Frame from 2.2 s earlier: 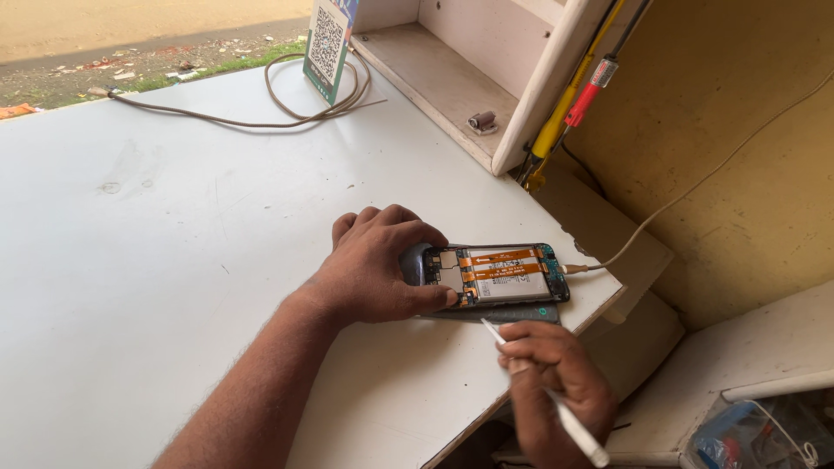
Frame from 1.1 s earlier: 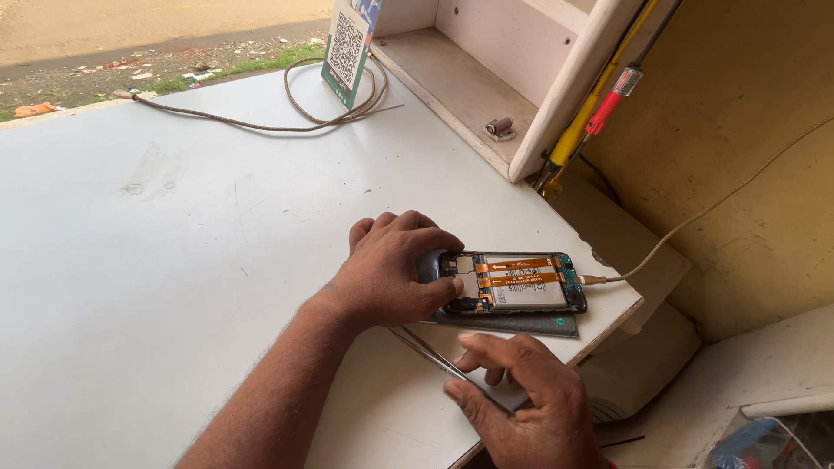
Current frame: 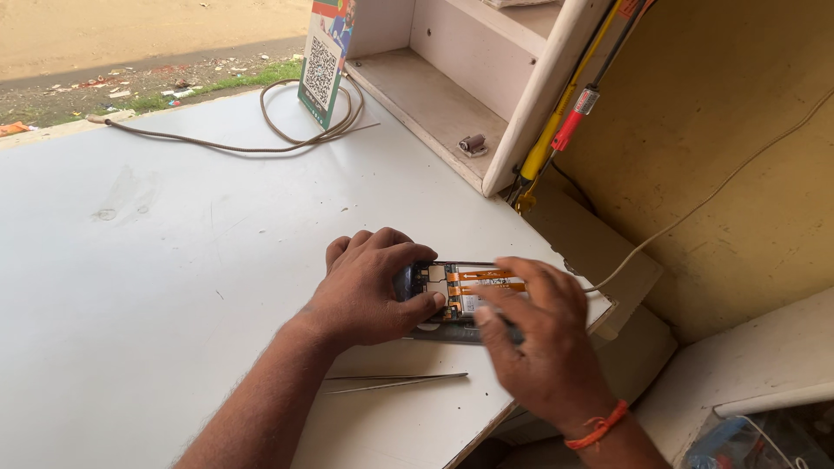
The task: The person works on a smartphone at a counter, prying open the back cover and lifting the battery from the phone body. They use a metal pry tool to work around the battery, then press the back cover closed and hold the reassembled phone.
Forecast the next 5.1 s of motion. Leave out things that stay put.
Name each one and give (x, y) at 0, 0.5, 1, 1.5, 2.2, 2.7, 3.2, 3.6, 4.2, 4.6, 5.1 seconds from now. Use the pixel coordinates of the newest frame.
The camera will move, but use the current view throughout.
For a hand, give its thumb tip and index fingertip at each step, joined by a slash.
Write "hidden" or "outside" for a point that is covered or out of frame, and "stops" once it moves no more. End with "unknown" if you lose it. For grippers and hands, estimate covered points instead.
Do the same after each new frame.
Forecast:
black smartphone: (477, 289) (455, 299) (451, 303) (449, 302) (448, 303) (470, 300) stops
beige charging cable: (706, 199) (735, 272) (752, 250) (746, 256) (749, 256) (754, 250) (746, 243) (751, 241) (746, 245) (740, 216) (746, 235)
flat dark package with green print: (456, 334) (453, 337) (514, 300) stops
left hand: (436, 305)/(432, 260) (413, 277)/(429, 252) (457, 313)/(431, 251) (456, 314)/(430, 251) (453, 312)/(439, 251) (453, 330)/(482, 333) (454, 329)/(491, 329) stops
right hand: (491, 314)/(486, 288) (532, 339)/(532, 325) (514, 352)/(505, 312) (516, 356)/(500, 321) (519, 355)/(499, 325) (517, 360)/(502, 324) (515, 350)/(521, 335) stops

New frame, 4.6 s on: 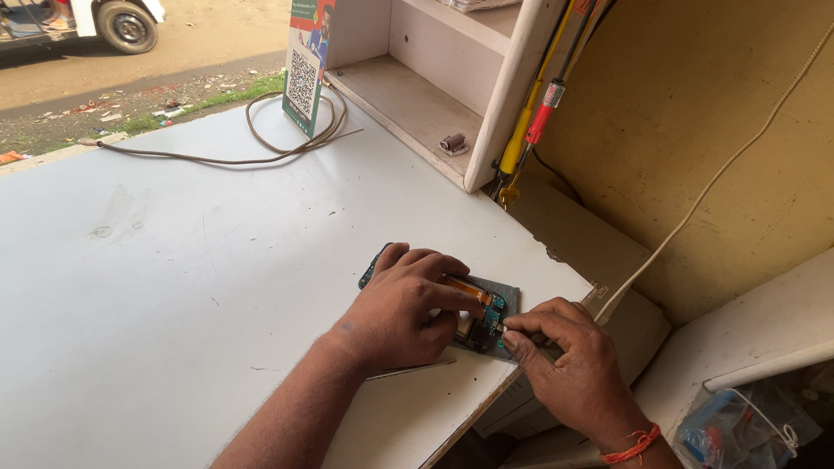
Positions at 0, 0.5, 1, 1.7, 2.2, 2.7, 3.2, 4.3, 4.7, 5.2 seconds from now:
black smartphone: (460, 294) (460, 294) (460, 294) (459, 293) (460, 293) (460, 293) (461, 294) (450, 296) (436, 289) (445, 268)
beige charging cable: (704, 194) (710, 213) (704, 219) (701, 220) (702, 225) (702, 221) (689, 211) (738, 170) stops
left hand: (447, 319)/(480, 319) (449, 319)/(478, 321) (452, 320)/(475, 324) (449, 321)/(474, 325) (448, 318)/(473, 326) (452, 320)/(474, 325) (452, 320)/(472, 326) (443, 307)/(469, 265) (394, 246)/(400, 215) (379, 229)/(394, 205)
right hand: (510, 337)/(510, 325) (509, 334)/(510, 323) (509, 336)/(511, 329) (510, 337)/(507, 321) (510, 338)/(506, 321) (509, 336)/(508, 324) (506, 336)/(509, 326) (479, 355)/(485, 278) (466, 348)/(470, 283) (504, 296)/(499, 280)

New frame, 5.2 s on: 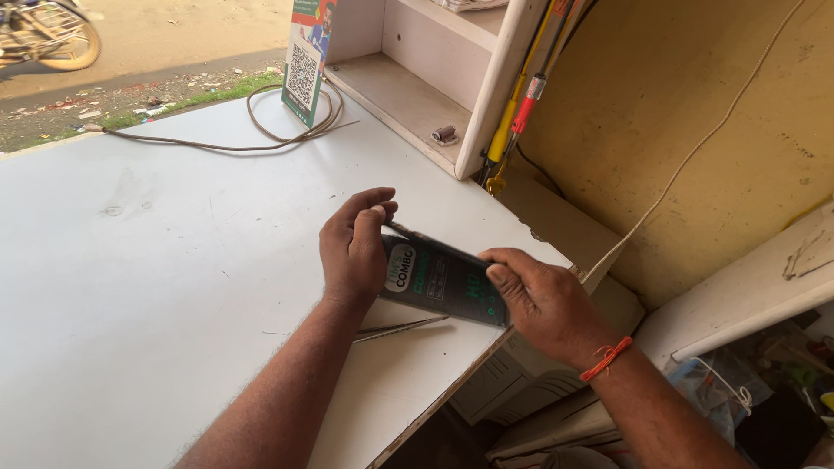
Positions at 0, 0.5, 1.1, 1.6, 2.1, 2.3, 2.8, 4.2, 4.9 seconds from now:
black smartphone: (438, 248) (460, 244) (459, 257) stops
left hand: (376, 212)/(390, 191) (404, 223)/(405, 190) (401, 239)/(415, 221) (396, 232)/(416, 220) (388, 232)/(413, 220) stops
right hand: (492, 272)/(487, 260) (520, 235)/(519, 251) (528, 244)/(525, 247) (447, 378)/(440, 343) (445, 396)/(446, 360) (445, 397)/(445, 358) (435, 394)/(448, 360) (446, 385)/(447, 358) (448, 387)/(446, 356)

